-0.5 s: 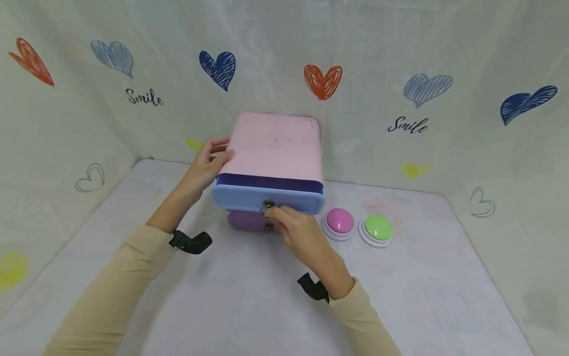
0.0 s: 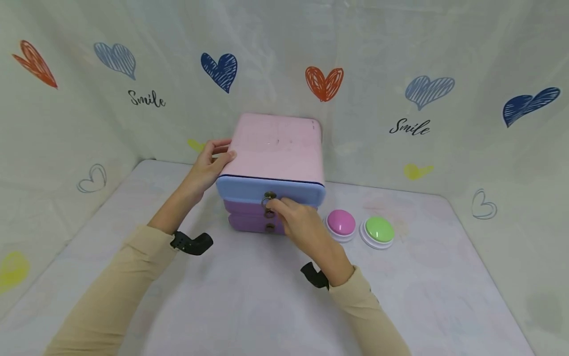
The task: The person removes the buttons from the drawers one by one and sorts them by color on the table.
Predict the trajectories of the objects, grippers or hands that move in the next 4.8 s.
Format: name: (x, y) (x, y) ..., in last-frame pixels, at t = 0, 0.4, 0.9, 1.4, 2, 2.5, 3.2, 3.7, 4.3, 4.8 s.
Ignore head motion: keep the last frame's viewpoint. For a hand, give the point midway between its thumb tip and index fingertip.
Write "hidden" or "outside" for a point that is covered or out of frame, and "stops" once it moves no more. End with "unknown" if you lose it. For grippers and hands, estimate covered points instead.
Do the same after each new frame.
purple drawer: (260, 210) (260, 210) (260, 210) (260, 210) (260, 210) (260, 210) (271, 208) (269, 208) (271, 210) (270, 218)
right hand: (269, 212) (270, 206) (270, 205) (269, 206) (274, 216) (267, 232) (265, 226) (266, 226) (266, 229) (263, 239)

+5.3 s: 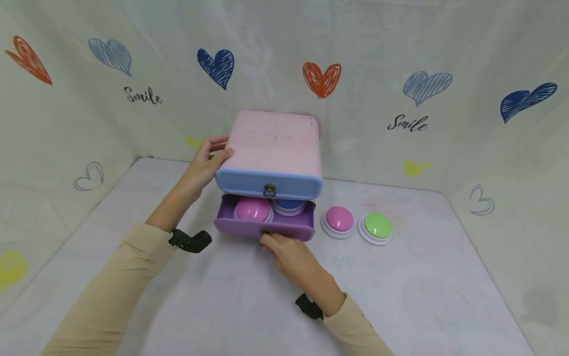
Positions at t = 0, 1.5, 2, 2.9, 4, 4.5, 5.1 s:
purple drawer: (265, 222) (264, 225) (265, 227) (263, 231) stops
right hand: (261, 249) (258, 270) (259, 273) (255, 286) (256, 295) (264, 292) (290, 249)

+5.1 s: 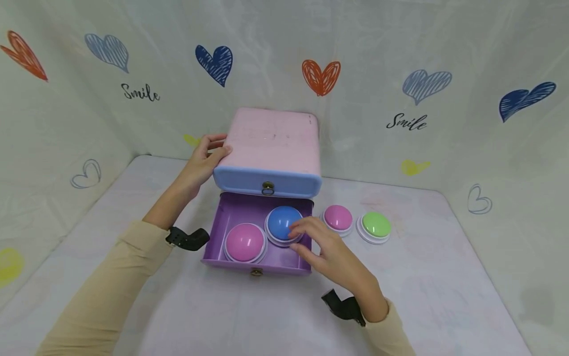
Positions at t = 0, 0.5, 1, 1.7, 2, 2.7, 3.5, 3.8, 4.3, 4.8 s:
blue dome button: (284, 224) (284, 224) (286, 224) (286, 227) (287, 228) (289, 226) (317, 219) (331, 216) (365, 208) (389, 208)
right hand: (288, 247) (283, 237) (276, 235) (275, 235) (275, 236) (276, 236) (306, 229) (321, 226) (358, 215) (384, 213)

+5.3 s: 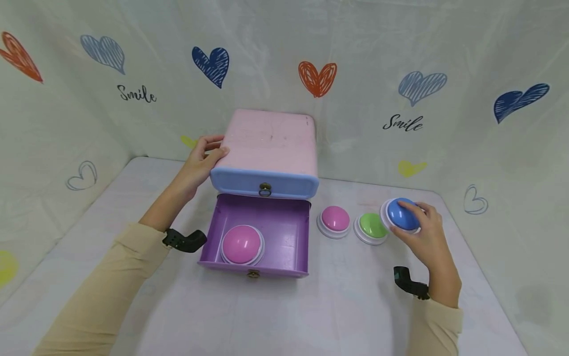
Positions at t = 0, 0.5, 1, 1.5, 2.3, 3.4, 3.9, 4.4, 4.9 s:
blue dome button: (402, 216) (408, 223) (410, 230) stops
right hand: (397, 217) (405, 223) (408, 230) (409, 231) (407, 230) (410, 213) (382, 207) (344, 215) (297, 236)

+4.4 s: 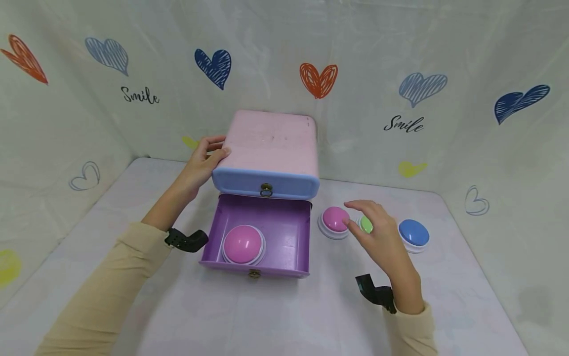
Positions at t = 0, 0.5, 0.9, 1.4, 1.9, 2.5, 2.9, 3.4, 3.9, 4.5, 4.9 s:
pink dome button: (244, 245) (244, 245) (244, 245) (244, 245) (244, 245) (243, 246) (243, 246) (246, 245) (252, 242) (264, 238) (276, 236)
right hand: (345, 216) (298, 237) (274, 248) (257, 248) (239, 250) (236, 251) (235, 251) (237, 251) (242, 247) (254, 242) (266, 240)

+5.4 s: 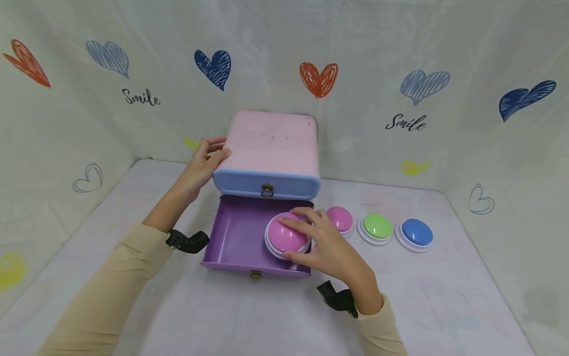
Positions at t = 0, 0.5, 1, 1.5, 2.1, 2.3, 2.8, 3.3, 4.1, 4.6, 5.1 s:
pink dome button: (287, 235) (302, 234) (312, 233) (317, 234) (331, 236) (337, 237) (343, 246) (340, 253) (337, 260) stops
right hand: (277, 241) (293, 239) (305, 238) (311, 240) (327, 240) (332, 241) (338, 249) (337, 253) (335, 261) stops

